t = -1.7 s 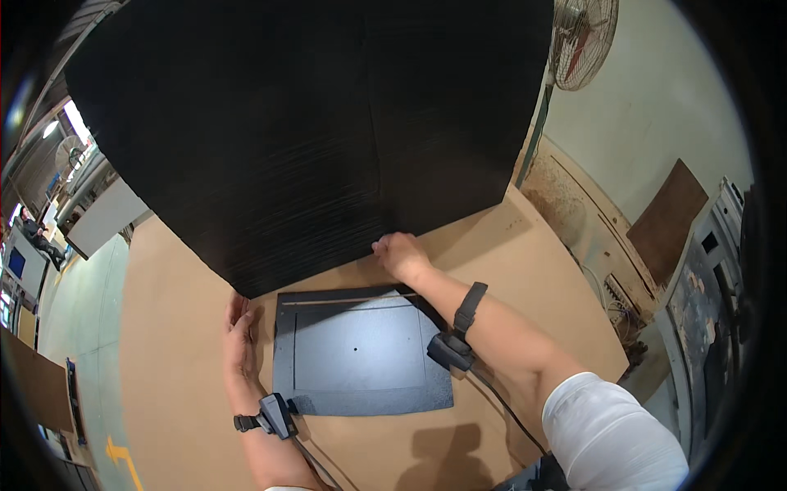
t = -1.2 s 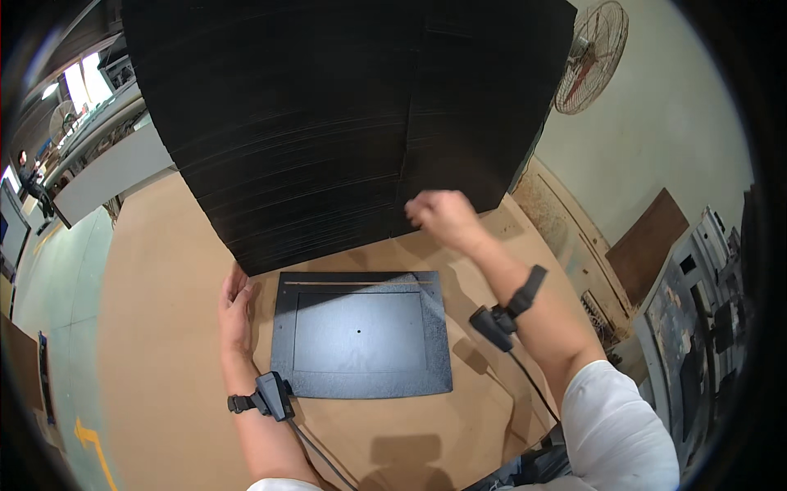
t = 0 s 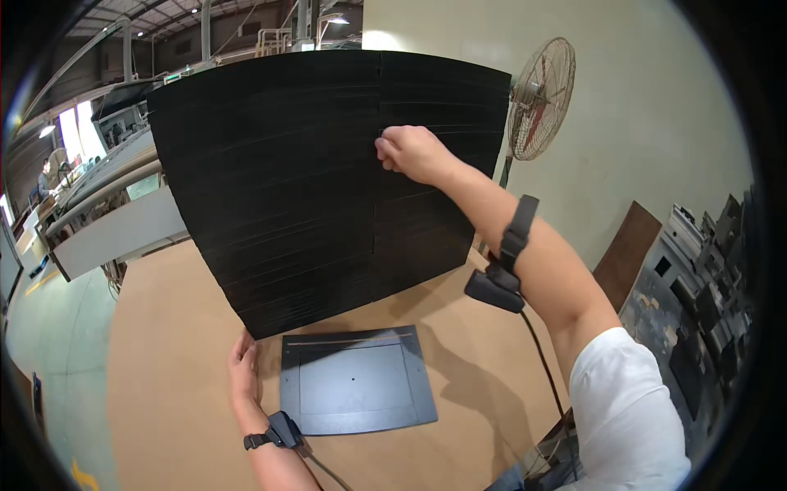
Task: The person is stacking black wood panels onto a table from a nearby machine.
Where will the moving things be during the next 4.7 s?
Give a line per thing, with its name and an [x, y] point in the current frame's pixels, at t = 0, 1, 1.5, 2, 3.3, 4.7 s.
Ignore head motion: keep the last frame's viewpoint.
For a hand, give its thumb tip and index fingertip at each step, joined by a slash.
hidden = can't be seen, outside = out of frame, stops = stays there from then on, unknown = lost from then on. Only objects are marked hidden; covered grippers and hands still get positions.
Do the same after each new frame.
black wood panel: hidden hidden hidden hidden [699, 369] [670, 420]
left hand: [253, 347]/[246, 330] [250, 340]/[245, 326] [249, 341]/[245, 328] [232, 343]/[228, 334] [272, 415]/[251, 399] [628, 440]/[645, 428]
right hand: [379, 142]/[385, 157] [388, 159]/[391, 108] [384, 127]/[382, 80] [429, 434]/[423, 394] [495, 415]/[499, 383] [693, 436]/[699, 421]

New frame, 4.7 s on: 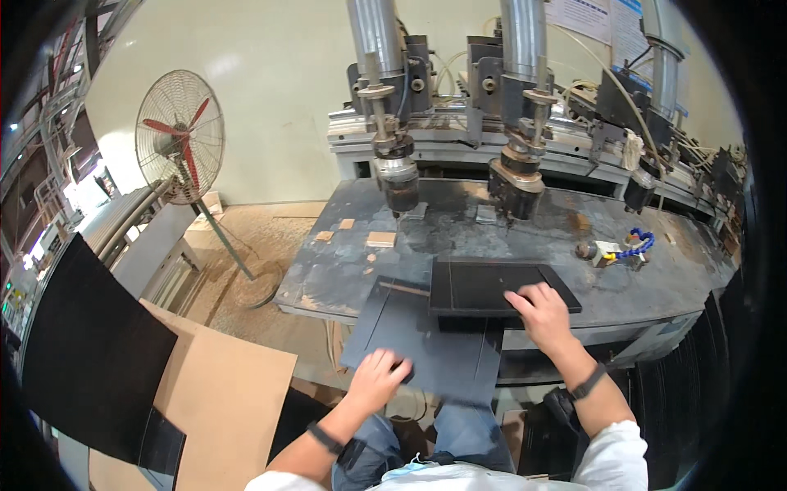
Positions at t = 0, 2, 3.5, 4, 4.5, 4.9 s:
black wood panel: [424, 344] [165, 432] hidden hidden hidden hidden
black wood panel: [498, 288] [455, 254] [148, 461] [154, 450] [147, 442] [147, 442]
black wood panel: hidden hidden [460, 240] [467, 245] [467, 245] [443, 295]
left hand: [400, 380]/[410, 359] [388, 332]/[386, 303] [167, 486]/[154, 473] [181, 472]/[163, 454] [333, 343]/[329, 311] [449, 338]/[444, 306]

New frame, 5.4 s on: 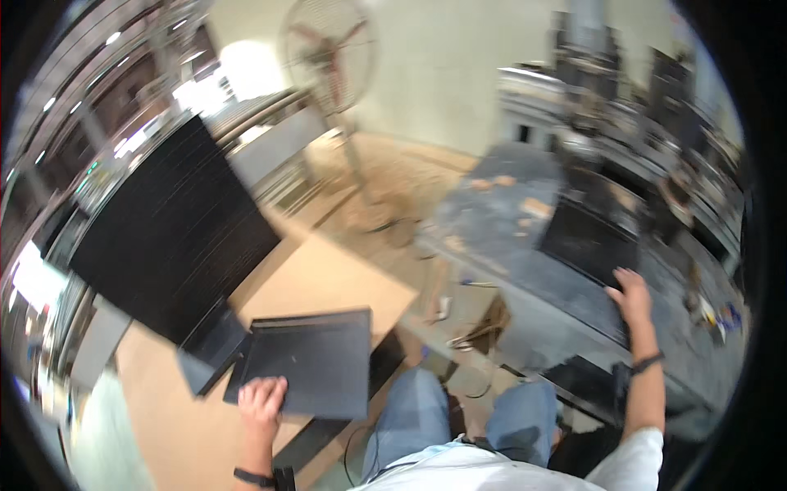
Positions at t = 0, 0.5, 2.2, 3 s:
black wood panel: [307, 365] [213, 349] hidden [239, 351]
black wood panel: [590, 242] [598, 249] [598, 249] [563, 322]
left hand: [281, 397]/[286, 382] [227, 376]/[211, 355] unknown
right hand: [611, 294]/[619, 273] [397, 317]/[389, 291] unknown

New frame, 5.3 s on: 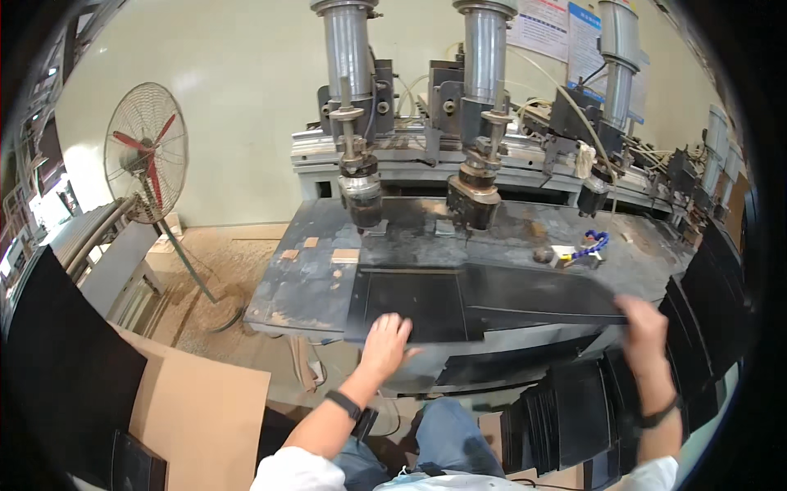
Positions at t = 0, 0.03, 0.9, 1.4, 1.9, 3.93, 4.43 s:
black wood panel: [412, 307] [402, 317] outside [126, 472] [142, 454] hidden hidden
black wood panel: [541, 297] [515, 298] [428, 258] stops
black wood panel: hidden hidden hidden hidden [676, 232] [420, 263] [382, 369]
black wood panel: hidden hidden hidden hidden hidden [685, 232] [446, 281]
left hand: [410, 346]/[401, 322] [401, 356]/[398, 336] outside outside/[134, 482] [342, 347]/[334, 321] [393, 327]/[387, 300] [356, 400]/[369, 382]
right hand: [648, 318]/[640, 297] [617, 319]/[607, 299] [490, 272]/[485, 252] unknown

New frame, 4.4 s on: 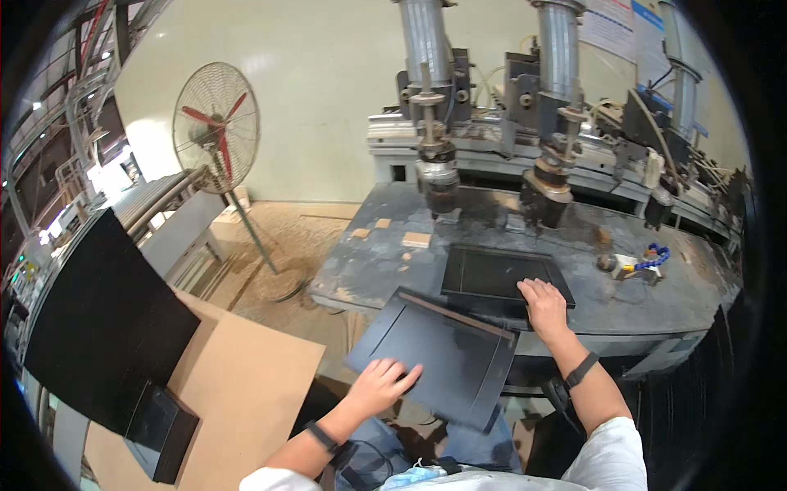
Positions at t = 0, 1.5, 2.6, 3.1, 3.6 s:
black wood panel: [433, 356] [165, 406] hidden hidden hidden
black wood panel: [507, 276] [492, 257] [153, 438] [147, 419] [152, 410]
left hand: [401, 385]/[417, 368] [419, 326]/[420, 295] [162, 472]/[154, 459] [165, 449]/[146, 435] [436, 320]/[435, 291]

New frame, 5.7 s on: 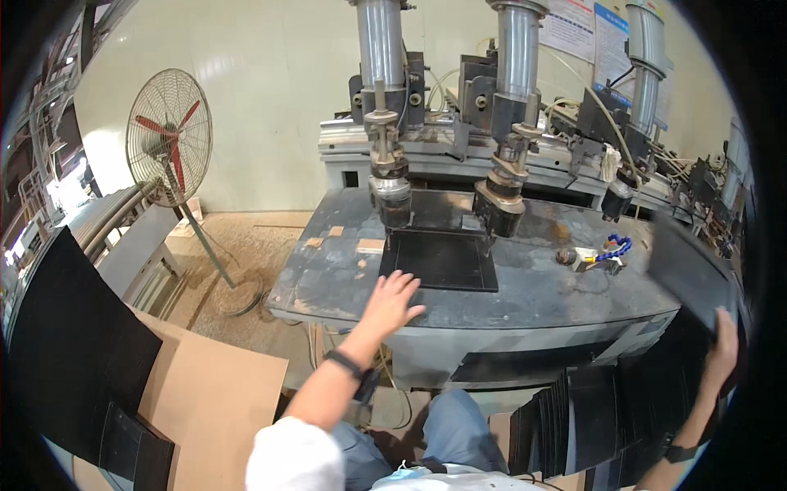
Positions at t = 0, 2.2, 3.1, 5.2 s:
black wood panel: [691, 270] [436, 263] [422, 312] [111, 450]
black wood panel: hidden [718, 266] [702, 230] [434, 259]
left hand: [417, 312]/[410, 283] [442, 300]/[427, 273] [377, 338]/[386, 321] [364, 339]/[360, 310]
right hand: [709, 331]/[709, 307] [739, 318]/[741, 308] [717, 286]/[717, 266] [720, 337]/[723, 312]

